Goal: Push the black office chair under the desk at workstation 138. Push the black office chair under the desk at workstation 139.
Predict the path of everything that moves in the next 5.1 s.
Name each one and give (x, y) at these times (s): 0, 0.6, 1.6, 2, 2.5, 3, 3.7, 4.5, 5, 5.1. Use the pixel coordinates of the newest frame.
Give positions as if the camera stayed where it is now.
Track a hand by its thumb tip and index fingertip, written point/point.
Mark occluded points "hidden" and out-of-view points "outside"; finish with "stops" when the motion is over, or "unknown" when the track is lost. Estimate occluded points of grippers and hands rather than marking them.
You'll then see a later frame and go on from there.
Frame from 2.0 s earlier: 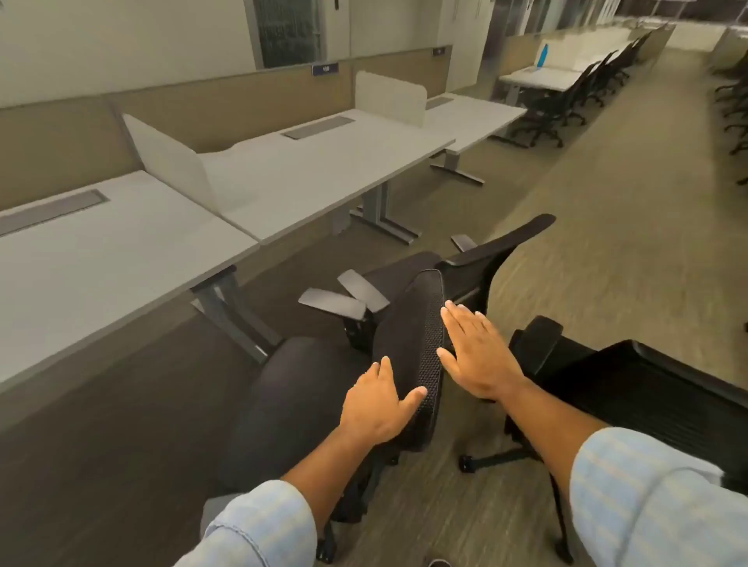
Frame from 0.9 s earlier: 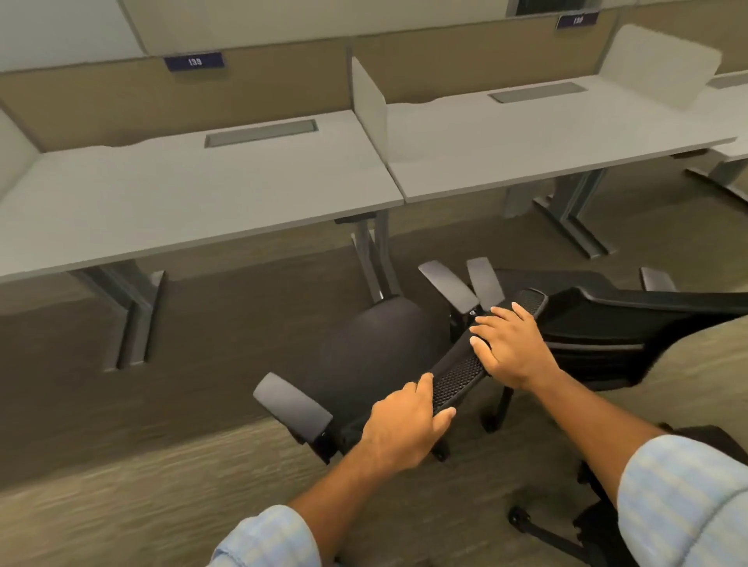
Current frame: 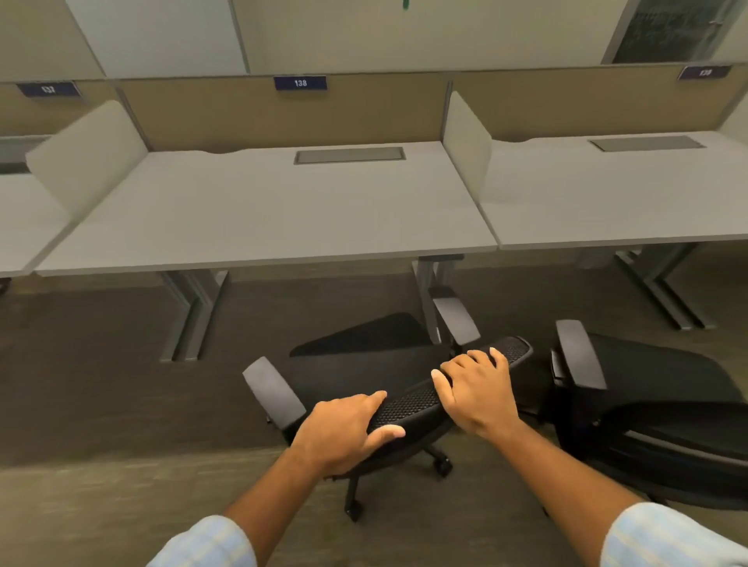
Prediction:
black office chair: (386, 397) (335, 370) (297, 332) (290, 328) (292, 327) (299, 328) (381, 298) stops
left hand: (404, 426)/(385, 383) (284, 340)/(271, 360) (233, 269)/(230, 284) (224, 261)/(223, 276) (222, 258)/(222, 271) (259, 267)/(258, 257) (351, 303)/(360, 278) (597, 418)/(590, 374) outside outside
right hand: (436, 370)/(444, 378) (362, 317)/(389, 333) (301, 254)/(324, 275) (295, 252)/(314, 270) (288, 251)/(308, 269) (282, 272)/(308, 251) (374, 332)/(413, 316) (616, 443)/(683, 437) outside outside

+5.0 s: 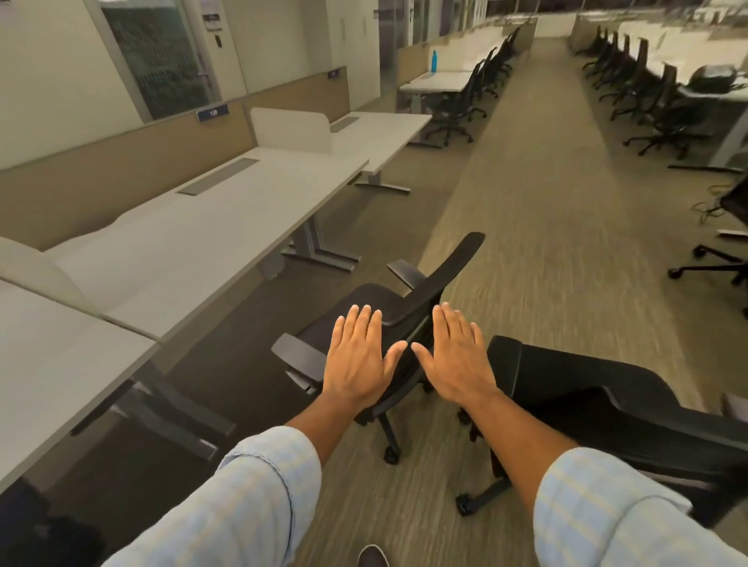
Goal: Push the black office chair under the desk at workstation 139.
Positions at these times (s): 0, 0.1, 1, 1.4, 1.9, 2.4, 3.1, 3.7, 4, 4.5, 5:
black office chair: (392, 333) (392, 333) (393, 330) (381, 340) (368, 340) (342, 323) (324, 300) (309, 304) (289, 312) (277, 317) (278, 315)
left hand: (402, 340)/(375, 312) (408, 324)/(382, 298) (433, 304)/(408, 289) (429, 300)/(404, 287) (410, 286)/(383, 280) (364, 268)/(342, 266) (339, 243)/(321, 252) (308, 237)/(292, 244) (285, 241)/(269, 248) (272, 246)/(254, 254) (268, 236)/(250, 253)
right hand: (415, 344)/(440, 308) (422, 325)/(446, 291) (436, 272)/(447, 258) (434, 266)/(435, 263) (416, 257)/(417, 265) (374, 243)/(378, 252) (346, 220)/(349, 229) (311, 211)/(313, 222) (289, 215)/(295, 228) (277, 218)/(284, 229) (276, 221)/(279, 221)

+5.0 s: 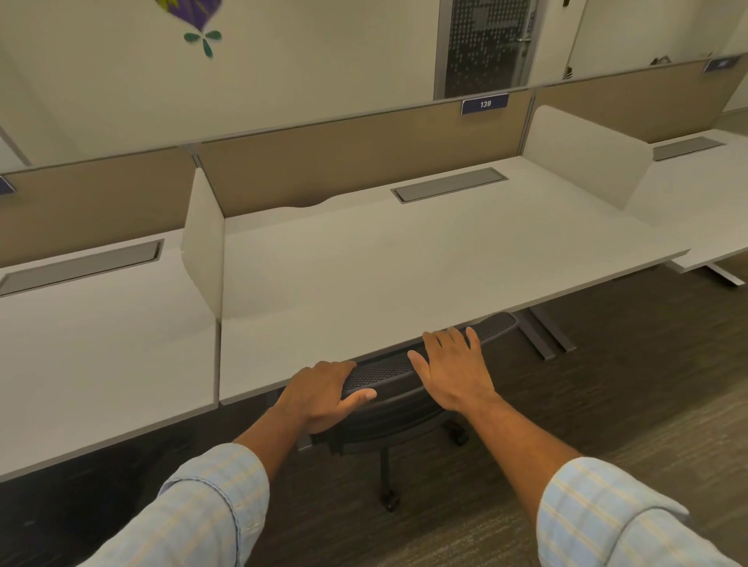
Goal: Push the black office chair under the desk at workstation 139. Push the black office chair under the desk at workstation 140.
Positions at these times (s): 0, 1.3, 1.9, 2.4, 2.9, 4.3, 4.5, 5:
black office chair: (392, 403) (399, 350) stops
left hand: (373, 387)/(354, 373) (469, 496)/(468, 417) outside unknown
right hand: (413, 353)/(430, 336) (518, 516)/(576, 483) outside unknown

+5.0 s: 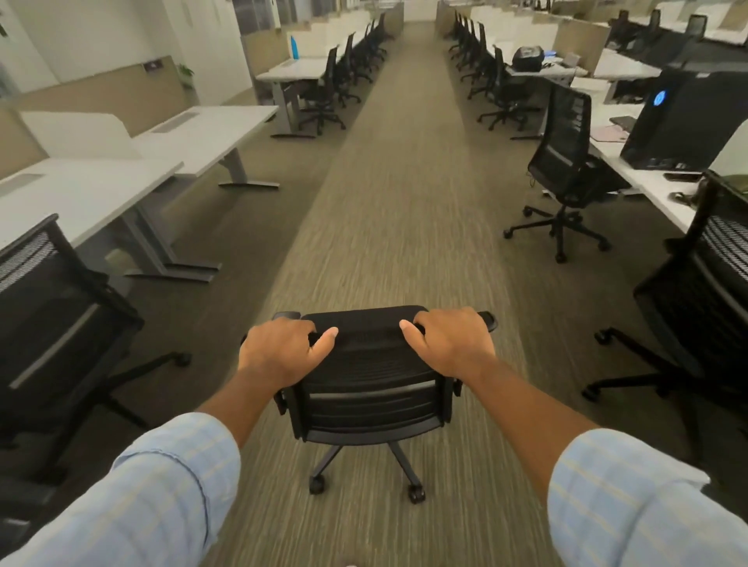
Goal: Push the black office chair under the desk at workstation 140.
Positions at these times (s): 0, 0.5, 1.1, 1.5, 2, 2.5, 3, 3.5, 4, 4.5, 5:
black office chair: (368, 376) (355, 326) (338, 271) (326, 238) (318, 201) (308, 175) (300, 155) (292, 140) (278, 128) (270, 122) (267, 113)
left hand: (334, 326)/(308, 345) (321, 257)/(302, 278) (306, 197)/(292, 218) (301, 169)/(289, 188) (297, 140)/(292, 156) (290, 118)/(284, 136) (287, 104)/(280, 122) (284, 95)/(278, 112) (273, 89)/(270, 99) (263, 83)/(261, 96) (258, 82)/(257, 96)
right hand: (404, 321)/(429, 338) (377, 252)/(396, 270) (349, 197)/(361, 210) (337, 164)/(351, 179) (327, 137)/(339, 149) (316, 118)/(326, 127) (308, 104)/(316, 110) (299, 95)/(306, 101) (285, 86)/(291, 96) (272, 83)/(277, 92) (264, 81)/(272, 87)

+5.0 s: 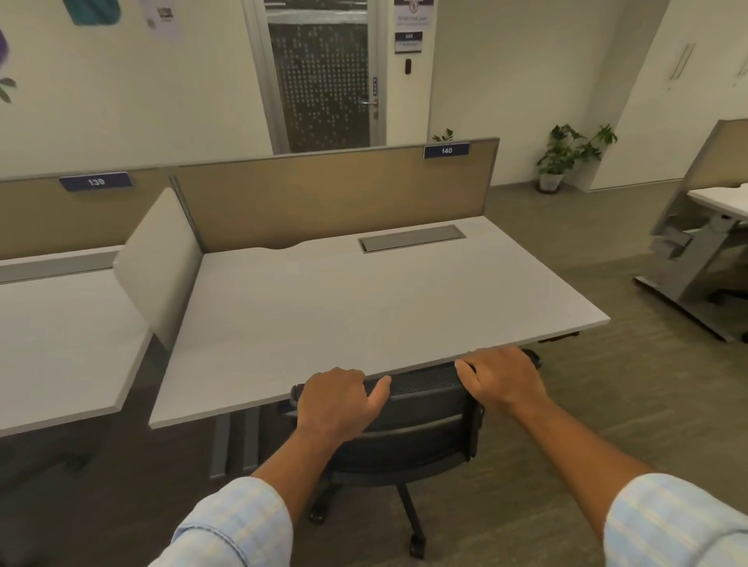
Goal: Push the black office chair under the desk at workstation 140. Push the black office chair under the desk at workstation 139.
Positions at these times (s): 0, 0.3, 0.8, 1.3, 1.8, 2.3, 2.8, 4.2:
black office chair: (403, 427) (418, 420) (422, 400) (418, 386) (418, 381) (411, 393) (416, 387) (416, 387)
left hand: (390, 376)/(357, 405) (402, 366)/(368, 396) (403, 352)/(371, 379) (395, 335)/(368, 361) (398, 331)/(371, 357) (385, 346)/(354, 342) (243, 438)/(207, 387) outside
right hand: (460, 359)/(481, 382) (464, 347)/(484, 369) (462, 333)/(481, 355) (453, 321)/(473, 341) (458, 313)/(474, 334) (429, 336)/(438, 324) (291, 410)/(313, 356) outside

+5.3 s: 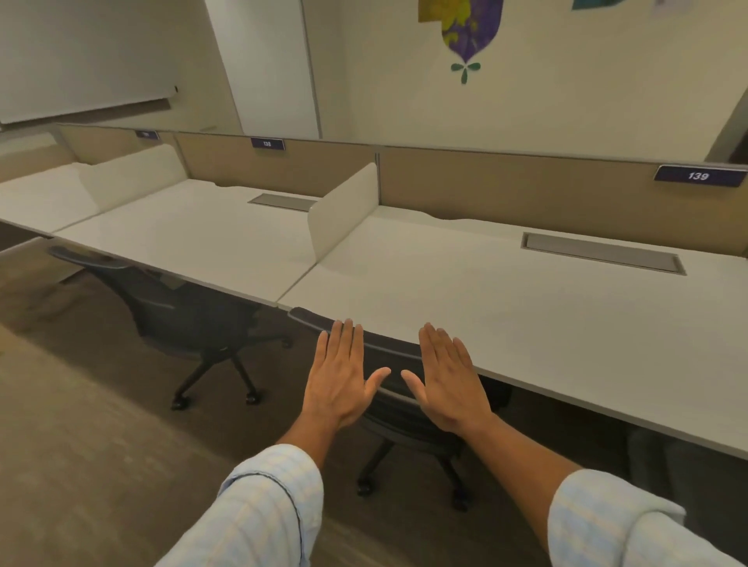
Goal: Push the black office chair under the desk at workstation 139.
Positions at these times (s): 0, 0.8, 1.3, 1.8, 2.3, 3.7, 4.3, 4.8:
black office chair: (397, 392) (390, 401) (402, 415) (428, 432) (438, 446) (495, 447) (494, 437) (491, 433)
left hand: (385, 365)/(355, 322) (349, 320)/(335, 329) (351, 334)/(333, 350) (362, 348)/(342, 365) (374, 364)/(350, 382) (470, 363)/(439, 378) (473, 352)/(446, 370) (470, 348)/(446, 366)
right hand: (406, 368)/(425, 328) (408, 343)/(433, 364) (431, 360)/(454, 386) (447, 375)/(466, 407) (478, 401)/(488, 433) (590, 396)/(599, 426) (595, 385)/(607, 412) (590, 382)/(602, 408)

